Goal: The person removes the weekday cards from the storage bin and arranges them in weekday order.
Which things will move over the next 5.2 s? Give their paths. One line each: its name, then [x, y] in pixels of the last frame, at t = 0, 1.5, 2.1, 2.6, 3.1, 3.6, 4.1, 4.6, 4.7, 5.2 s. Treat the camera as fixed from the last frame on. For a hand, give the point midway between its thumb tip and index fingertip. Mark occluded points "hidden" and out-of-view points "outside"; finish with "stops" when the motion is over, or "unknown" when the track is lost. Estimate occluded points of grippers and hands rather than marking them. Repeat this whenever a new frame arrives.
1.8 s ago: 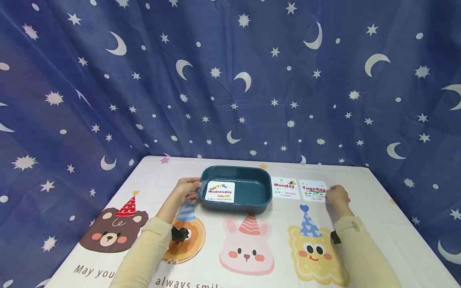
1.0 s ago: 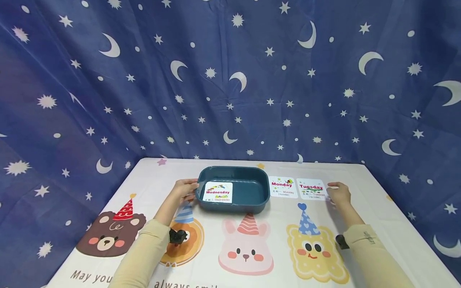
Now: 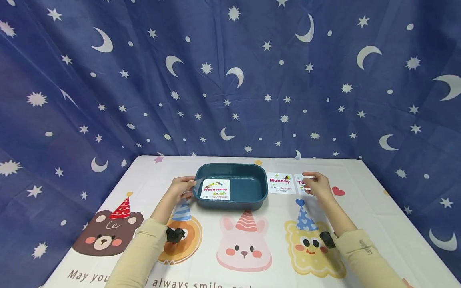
right hand: [303, 177] [251, 174] [240, 177] [233, 180] [229, 183] [228, 185] [230, 186] [228, 185] stops

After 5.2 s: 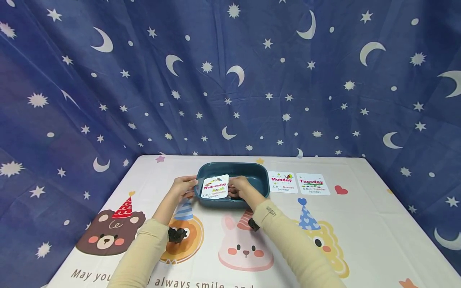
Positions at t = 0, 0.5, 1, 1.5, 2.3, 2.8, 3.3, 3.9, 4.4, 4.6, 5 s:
white Wednesday card: [215, 186] [215, 186] [216, 185] [217, 185] [223, 184] [229, 183] [234, 184] [243, 183] [258, 184] [264, 185] [284, 188]
right hand: [227, 183] [226, 184] [227, 183] [229, 182] [234, 180] [239, 179] [245, 179] [255, 178] [270, 180] [277, 181] [296, 187]

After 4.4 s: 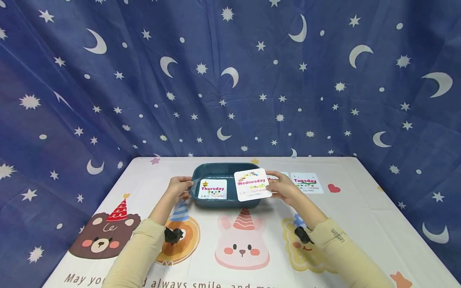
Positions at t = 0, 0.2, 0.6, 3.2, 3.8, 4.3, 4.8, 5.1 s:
white Wednesday card: [253, 184] [259, 185] [279, 187] hidden [334, 182] stops
right hand: [265, 180] [271, 181] [290, 185] unknown

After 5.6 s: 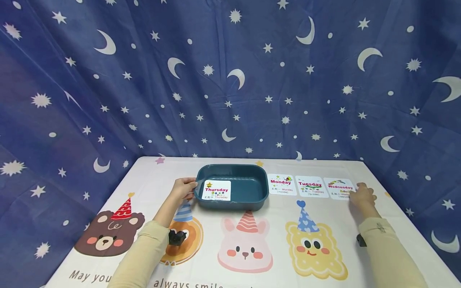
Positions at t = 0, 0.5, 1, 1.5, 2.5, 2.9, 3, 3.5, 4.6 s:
right hand: [356, 190] [354, 185] [342, 182] [320, 177] [271, 175] [253, 176] [249, 177] [239, 178] [228, 184]

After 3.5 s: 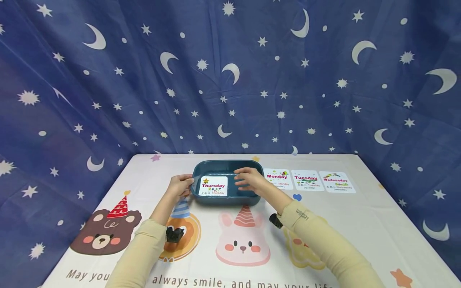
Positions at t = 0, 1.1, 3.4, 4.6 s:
white Thursday card: [213, 186] [213, 186] hidden [215, 175]
right hand: [235, 174] [225, 180] unknown

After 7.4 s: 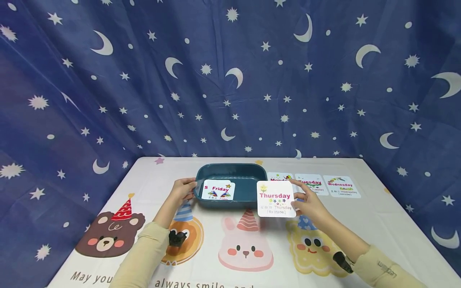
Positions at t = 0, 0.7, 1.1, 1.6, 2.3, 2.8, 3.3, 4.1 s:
white Thursday card: [276, 198] [292, 207] [289, 208] stops
right hand: [290, 191] [304, 200] [300, 201] [298, 202] [295, 204] [294, 205] [293, 205] [296, 199]

